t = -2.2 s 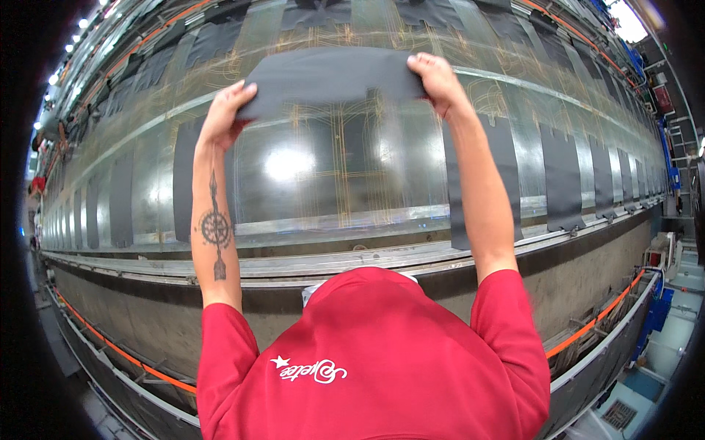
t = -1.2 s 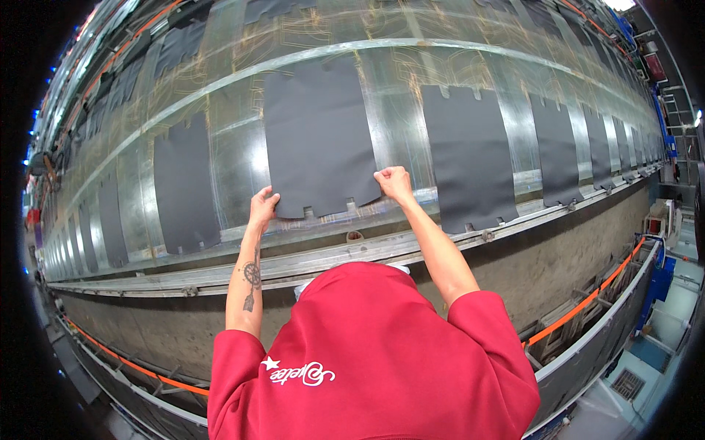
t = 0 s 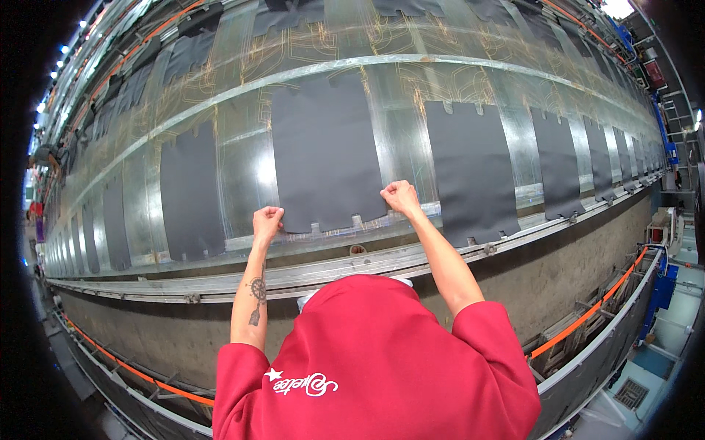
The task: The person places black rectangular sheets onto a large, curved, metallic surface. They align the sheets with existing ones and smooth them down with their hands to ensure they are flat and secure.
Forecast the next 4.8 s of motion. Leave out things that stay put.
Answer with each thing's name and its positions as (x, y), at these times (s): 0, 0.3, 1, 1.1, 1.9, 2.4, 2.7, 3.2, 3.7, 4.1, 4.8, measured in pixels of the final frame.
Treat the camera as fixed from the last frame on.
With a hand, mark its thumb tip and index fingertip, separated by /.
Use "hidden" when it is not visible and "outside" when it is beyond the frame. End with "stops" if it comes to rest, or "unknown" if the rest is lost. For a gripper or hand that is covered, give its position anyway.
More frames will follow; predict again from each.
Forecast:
left hand: (282, 210)/(281, 212) (282, 209)/(280, 212) (282, 214)/(280, 217) (283, 215)/(280, 218) (285, 217)/(282, 220) (285, 216)/(282, 219) (288, 215)/(284, 219) (282, 188)/(278, 194) (278, 171)/(275, 177) stops
right hand: (382, 192)/(386, 193) (384, 191)/(387, 192) (385, 199)/(388, 201) (385, 200)/(389, 202) (386, 201)/(391, 200) (386, 200)/(391, 200) (385, 200)/(393, 201) (375, 154)/(381, 159) (375, 139)/(378, 142) stops

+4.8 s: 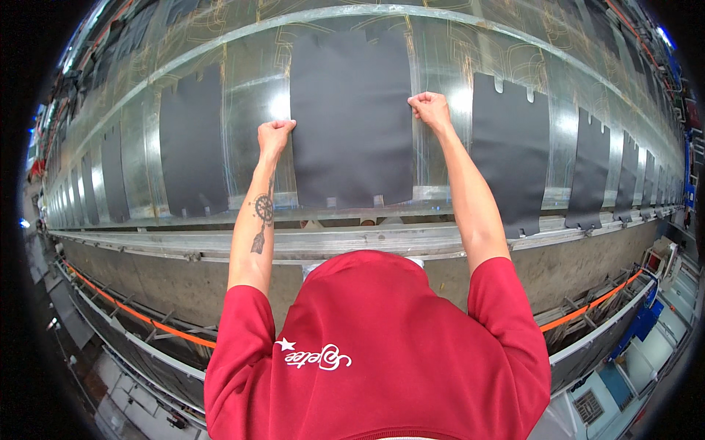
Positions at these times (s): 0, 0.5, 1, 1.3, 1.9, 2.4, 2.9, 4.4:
left hand: (293, 122)/(289, 126) (293, 122)/(289, 126) (291, 126)/(286, 130) (292, 142)/(287, 146) (293, 179)/(290, 182) (312, 188)/(308, 188) (305, 190)/(300, 190) (300, 201)/(292, 196)
right hand: (410, 99)/(411, 103) (408, 100)/(412, 104) (406, 103)/(411, 109) (408, 134)/(411, 141) (406, 166)/(410, 169) (414, 179)/(418, 179) (414, 182)/(419, 185) (365, 152)/(370, 148)

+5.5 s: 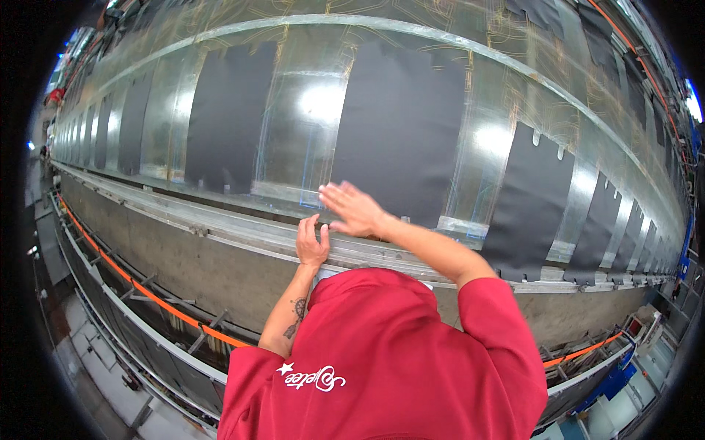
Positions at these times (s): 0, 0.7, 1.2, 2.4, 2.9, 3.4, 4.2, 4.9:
black notched rectangular sheet: (529, 203) (529, 203) (529, 203) (529, 203) (529, 203) (529, 203) (619, 105) (512, 149)
left hand: (325, 226)/(317, 215) (333, 218)/(325, 208) (357, 242)/(354, 233) (445, 238)/(442, 237) (449, 242)/(444, 241) (483, 235)/(465, 239) (617, 87)/(610, 87) (478, 184)/(474, 175)
right hand: (337, 217)/(328, 187) (417, 173)/(426, 150) (386, 380)/(332, 340) outside (615, 384)/(620, 389) (535, 243)/(541, 241) (664, 144)/(658, 145) (548, 205)/(545, 206)

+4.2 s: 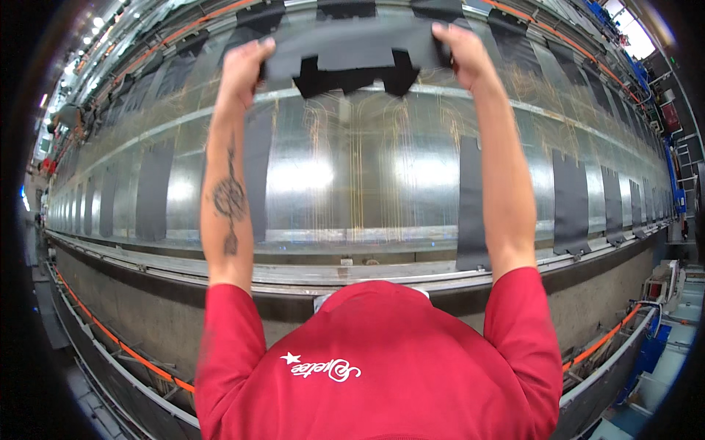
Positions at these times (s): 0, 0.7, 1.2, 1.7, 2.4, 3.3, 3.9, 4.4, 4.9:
black notched rectangular sheet: (355, 53) (353, 162) (358, 167) (358, 168) (360, 171) stops
left hand: (277, 51)/(276, 57) (309, 201)/(307, 194) (310, 208)/(309, 205) (311, 210)/(309, 208) (311, 214)/(309, 215) (313, 222)/(309, 223) (313, 218)/(309, 220) (313, 208)/(308, 211) (315, 189)/(311, 193)
right hand: (428, 35)/(430, 43) (400, 197)/(402, 200) (406, 211)/(407, 215) (406, 215)/(408, 218) (409, 216)/(411, 218) (409, 224)/(412, 225) (409, 221)/(413, 222) (408, 195)/(409, 198) (410, 185)/(414, 188)

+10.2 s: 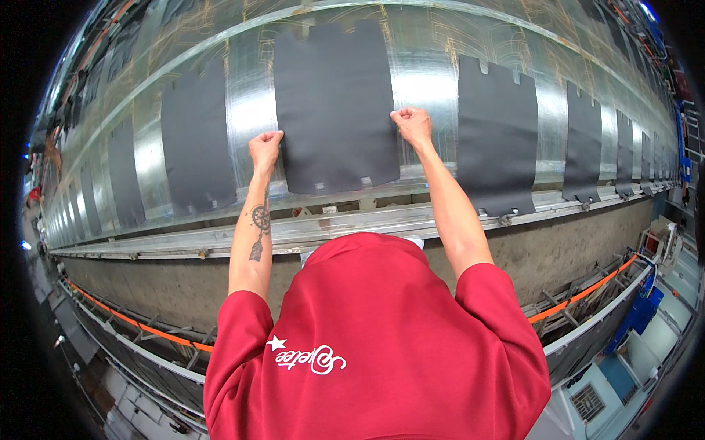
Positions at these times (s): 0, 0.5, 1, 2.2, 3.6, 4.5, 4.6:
left hand: (281, 132)/(277, 134) (281, 132)/(278, 134) (281, 132)/(278, 134) (281, 218)/(259, 210) (285, 206)/(258, 198) (432, 193)/(421, 192) (441, 187)/(427, 189)
right hand: (393, 113)/(397, 117) (393, 114)/(397, 117) (393, 114)/(397, 117) (326, 193)/(313, 158) (349, 167)/(356, 138) (515, 183)/(524, 183) (511, 184)/(519, 184)

